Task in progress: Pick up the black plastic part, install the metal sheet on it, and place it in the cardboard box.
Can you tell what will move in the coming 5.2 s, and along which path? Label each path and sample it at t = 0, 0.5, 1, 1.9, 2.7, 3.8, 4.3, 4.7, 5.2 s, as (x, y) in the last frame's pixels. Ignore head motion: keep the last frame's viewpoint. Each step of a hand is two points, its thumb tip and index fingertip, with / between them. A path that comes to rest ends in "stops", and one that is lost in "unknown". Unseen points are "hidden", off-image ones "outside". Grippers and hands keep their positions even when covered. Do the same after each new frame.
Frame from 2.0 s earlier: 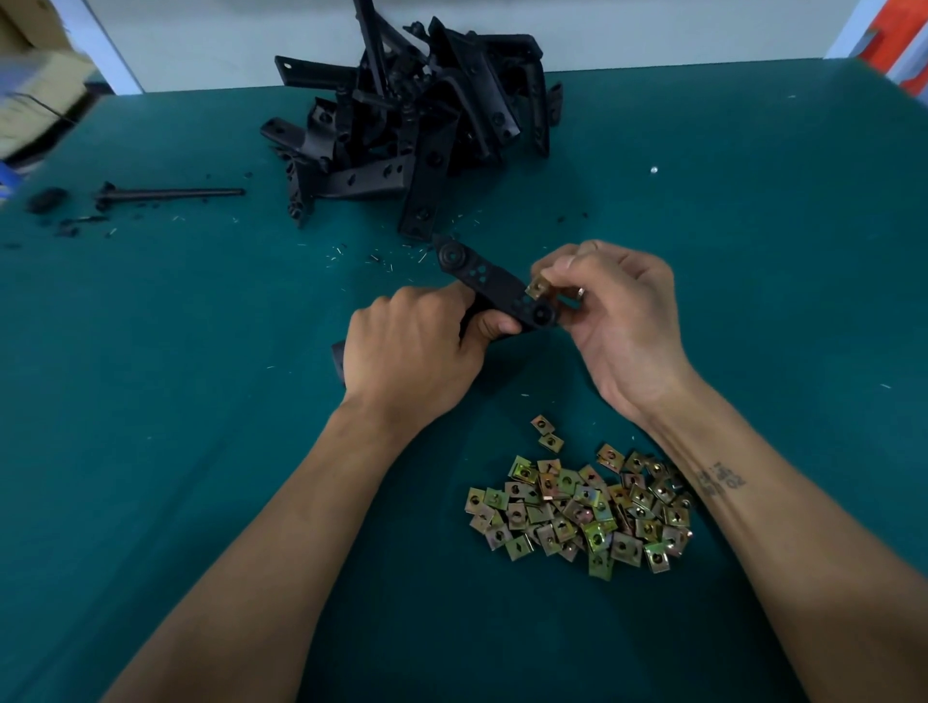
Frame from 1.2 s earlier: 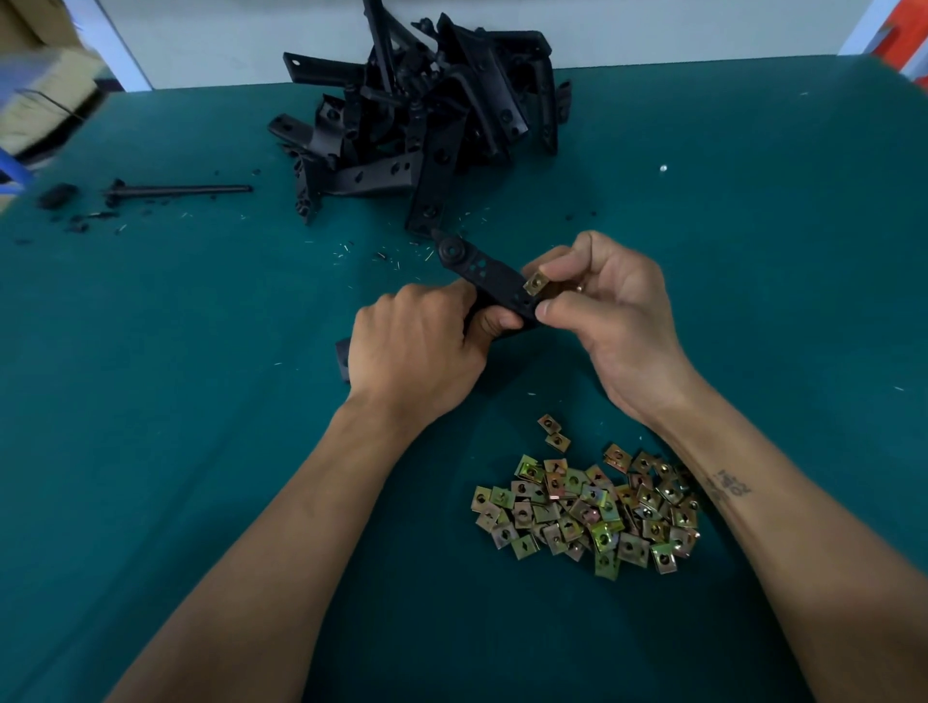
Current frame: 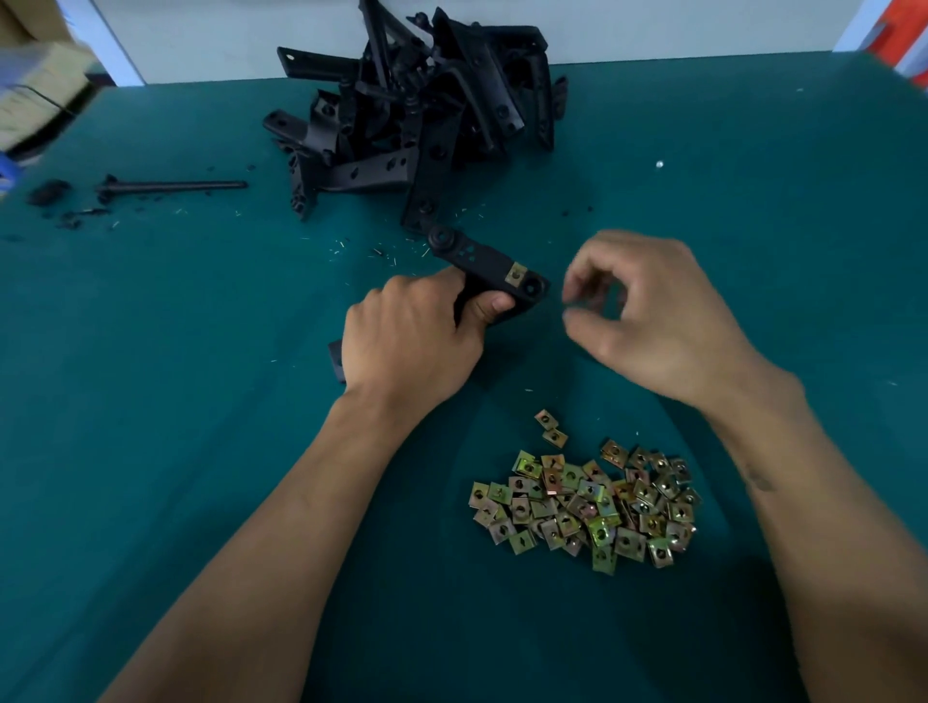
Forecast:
black plastic bracket: (471, 283) (472, 281) (493, 295) (520, 309) (508, 306) (505, 286) outside outside outside
brass-colored metal clip: (516, 274) (516, 271) (537, 284) (570, 321) (557, 317) (549, 271) outside hidden hidden
brass-colored metal clip: (547, 419) (562, 371) (575, 329) (540, 249) (521, 270) (495, 248) outside hidden hidden
left hand: (513, 283)/(458, 310) (510, 284)/(461, 307) (527, 297)/(472, 319) (564, 323)/(505, 316) (547, 317)/(496, 316) (516, 289)/(483, 317) outside outside outside
right hand: (566, 308)/(566, 308) (526, 419)/(567, 420) (564, 331)/(587, 329) (547, 255)/(548, 246) (524, 266)/(539, 264) (593, 236)/(555, 235) outside outside outside

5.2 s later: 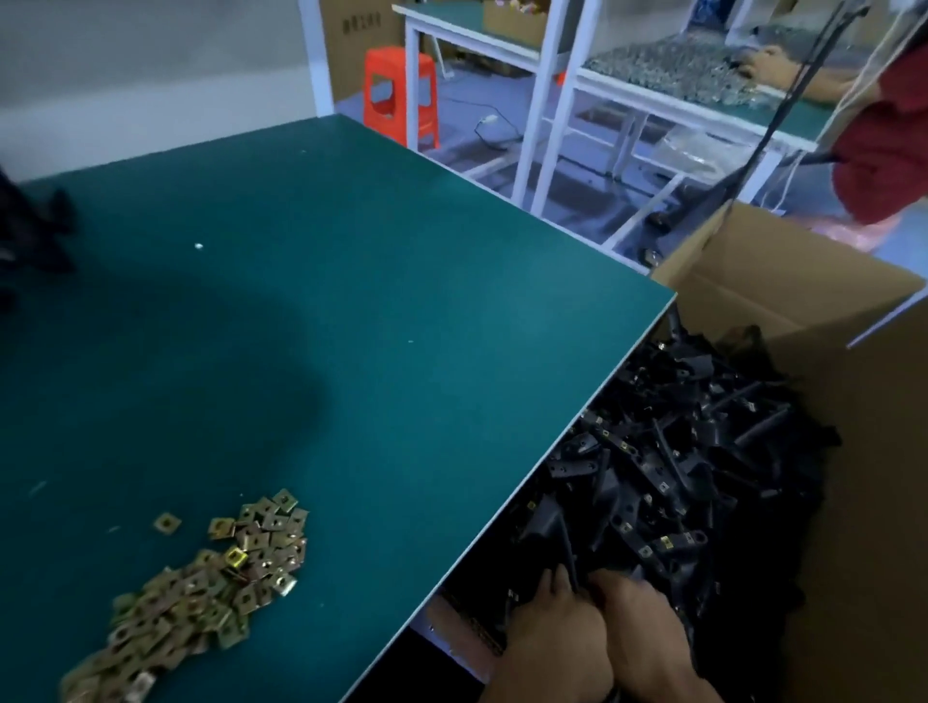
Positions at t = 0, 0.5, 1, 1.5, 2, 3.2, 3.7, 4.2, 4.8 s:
brass-colored metal clip: (167, 523) (167, 523) (167, 523) (167, 523) (167, 523) (65, 395) (30, 397) (28, 411) (20, 409)
left hand: (583, 615)/(569, 558) (213, 379)/(252, 380) outside outside outside outside outside/(9, 433) outside outside
right hand: (587, 588)/(583, 594) (375, 411)/(372, 416) outside outside (139, 436)/(166, 457) (63, 396)/(30, 391) (33, 406)/(26, 388) (36, 410)/outside (28, 418)/(13, 400)

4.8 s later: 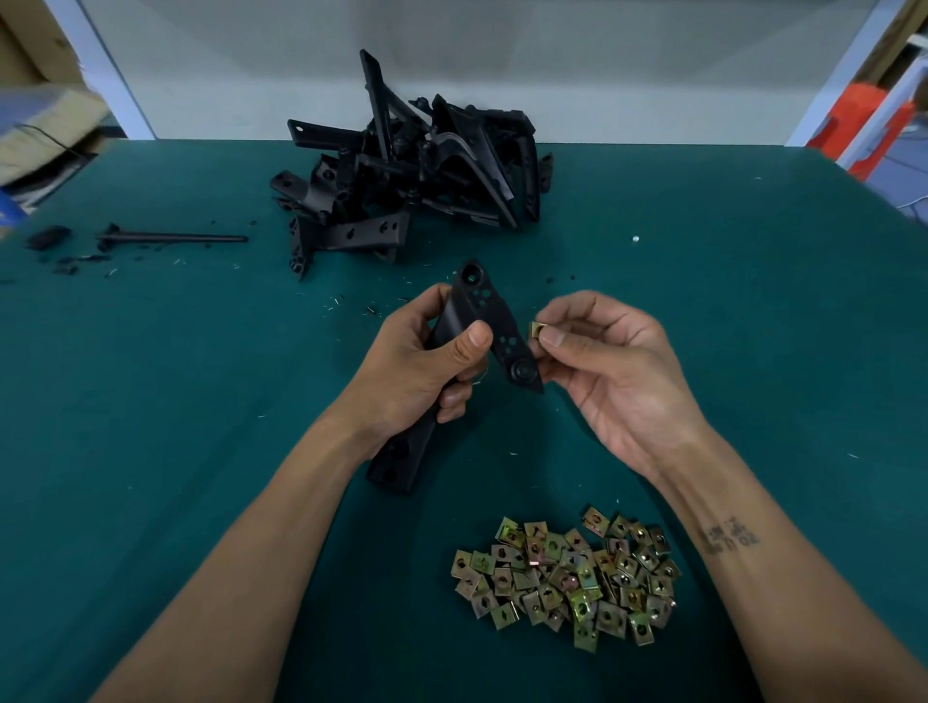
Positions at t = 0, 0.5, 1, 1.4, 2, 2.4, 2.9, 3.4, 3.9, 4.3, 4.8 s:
black plastic bracket: (447, 352) (446, 353) (447, 353) (447, 350) (446, 346) (450, 344) (448, 344) (443, 346) (419, 351) (428, 358) (432, 359)
brass-colored metal clip: (538, 330) (532, 329) (522, 330) (526, 334) (516, 333) (517, 336) (512, 339) (501, 339) (481, 311) (498, 323) (500, 325)
left hand: (494, 322)/(470, 332) (498, 341)/(473, 323) (496, 339)/(472, 324) (498, 340)/(481, 320) (493, 336)/(474, 321) (501, 342)/(478, 325) (495, 340)/(475, 323) (488, 340)/(472, 322) (453, 301)/(425, 331) (466, 310)/(444, 330) (470, 314)/(446, 330)
right hand: (544, 342)/(542, 322) (541, 332)/(546, 316) (524, 332)/(536, 328) (547, 323)/(547, 343) (556, 319)/(532, 341) (521, 333)/(532, 334) (548, 323)/(531, 342) (546, 317)/(512, 342) (520, 415)/(535, 424) (485, 549)/(509, 525) (513, 528)/(523, 510)

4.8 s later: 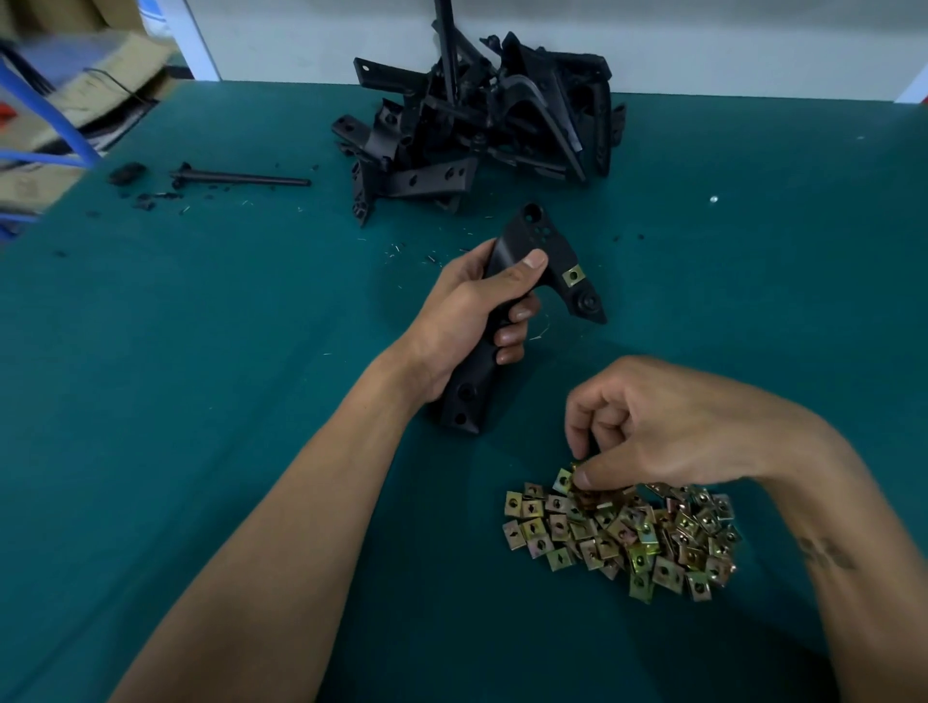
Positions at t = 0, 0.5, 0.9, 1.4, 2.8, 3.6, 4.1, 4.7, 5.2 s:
black plastic bracket: (499, 307) (496, 307) (499, 315) (530, 330) (531, 325) (527, 321) (523, 317) (524, 318) (589, 270)
brass-colored metal clip: (573, 275) (573, 276) (581, 293) (610, 334) (612, 338) (605, 328) (600, 322) (593, 311) (621, 196)
brass-colored metal clip: (577, 470) (576, 416) (583, 371) (618, 262) (619, 272) (604, 267) (581, 265) (573, 256) (572, 156)
left hand: (542, 263)/(515, 279) (544, 261)/(518, 278) (552, 273)/(531, 291) (582, 301)/(582, 305) (586, 304)/(588, 314) (577, 300)/(583, 312) (575, 294)/(582, 299) (568, 286)/(576, 300) (562, 204)/(651, 231)
right hand: (571, 478)/(583, 463) (562, 433)/(582, 419) (576, 387)/(580, 374) (619, 275)/(634, 270) (653, 270)/(634, 284) (595, 322)/(619, 274) (574, 358)/(595, 271) (564, 351)/(583, 267) (589, 320)/(596, 320)

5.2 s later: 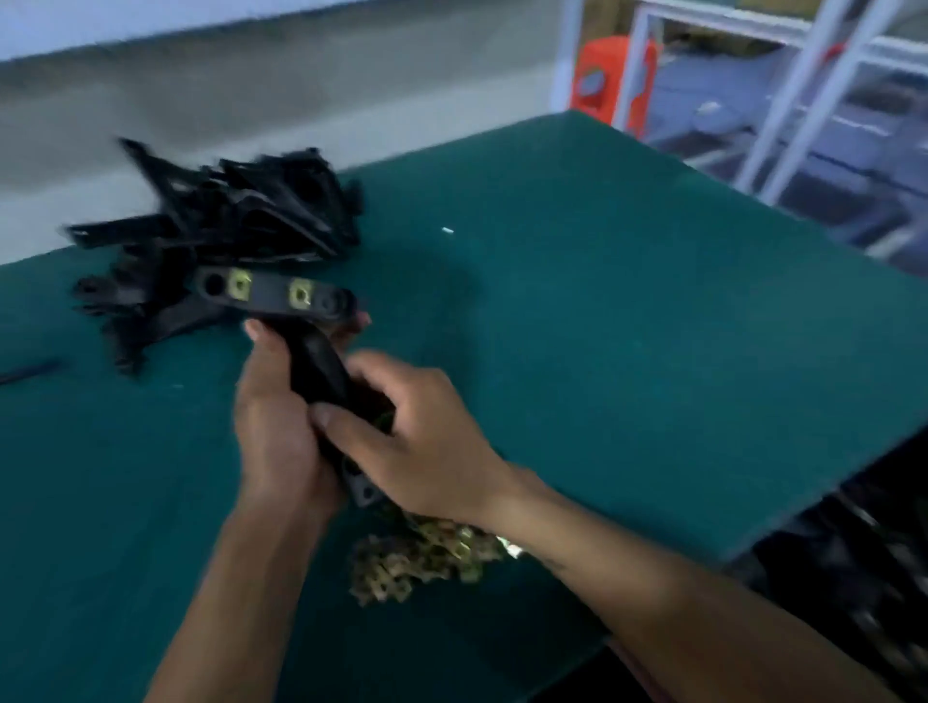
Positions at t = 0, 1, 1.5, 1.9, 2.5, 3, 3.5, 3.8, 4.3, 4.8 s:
black plastic bracket: (312, 355) outside (922, 696) hidden hidden hidden hidden hidden hidden hidden
black plastic bracket: (177, 319) (177, 319) (177, 319) (177, 319) (177, 319) (189, 386) (307, 417) (343, 438) (335, 434) (302, 422)
brass-colored metal clip: hidden hidden hidden hidden hidden hidden hidden (454, 479) (449, 435) (320, 362)
left hand: (261, 317)/(348, 304) outside unknown
right hand: (321, 397)/(332, 392) outside outside/(920, 678) (521, 422)/(494, 409) (178, 294)/(223, 287) (194, 399)/(237, 432) (461, 454)/(442, 449) (457, 482)/(444, 477) (456, 445)/(435, 418) (330, 359)/(328, 355)

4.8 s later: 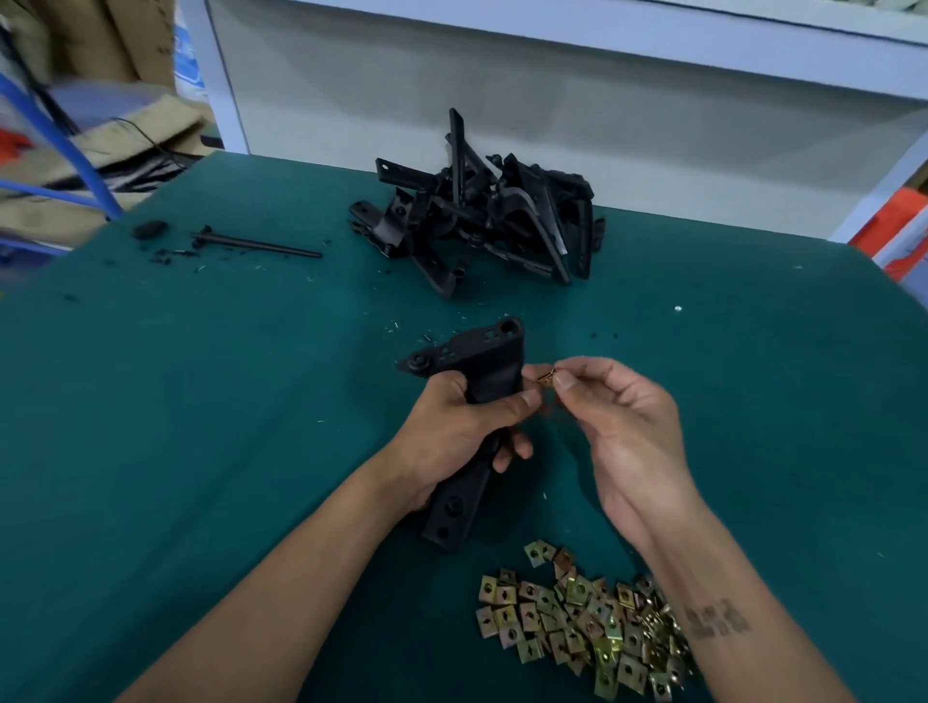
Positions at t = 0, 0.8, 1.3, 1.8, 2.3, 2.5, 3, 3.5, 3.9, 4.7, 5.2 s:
brass-colored metal clip: (547, 378) (547, 400) (559, 412) (558, 411) (565, 420) (563, 422) (550, 397) (552, 400) (542, 398) (542, 404) (603, 375)
left hand: (536, 396)/(538, 404) (536, 401)/(539, 418) (543, 411)/(548, 425) (543, 412)/(546, 422) (547, 422)/(548, 431) (544, 421)/(546, 434) (537, 398)/(535, 425) (541, 415)/(555, 398) (543, 414)/(547, 406) (531, 398)/(535, 391) (532, 421)/(534, 432)
right hand: (558, 381)/(556, 375) (548, 414)/(541, 389) (565, 419)/(561, 401) (572, 418)/(558, 404) (585, 423)/(571, 412) (584, 424)/(569, 414) (555, 400)/(547, 399) (558, 408)/(548, 418) (552, 409)/(542, 418) (544, 411)/(549, 422) (602, 384)/(604, 371)

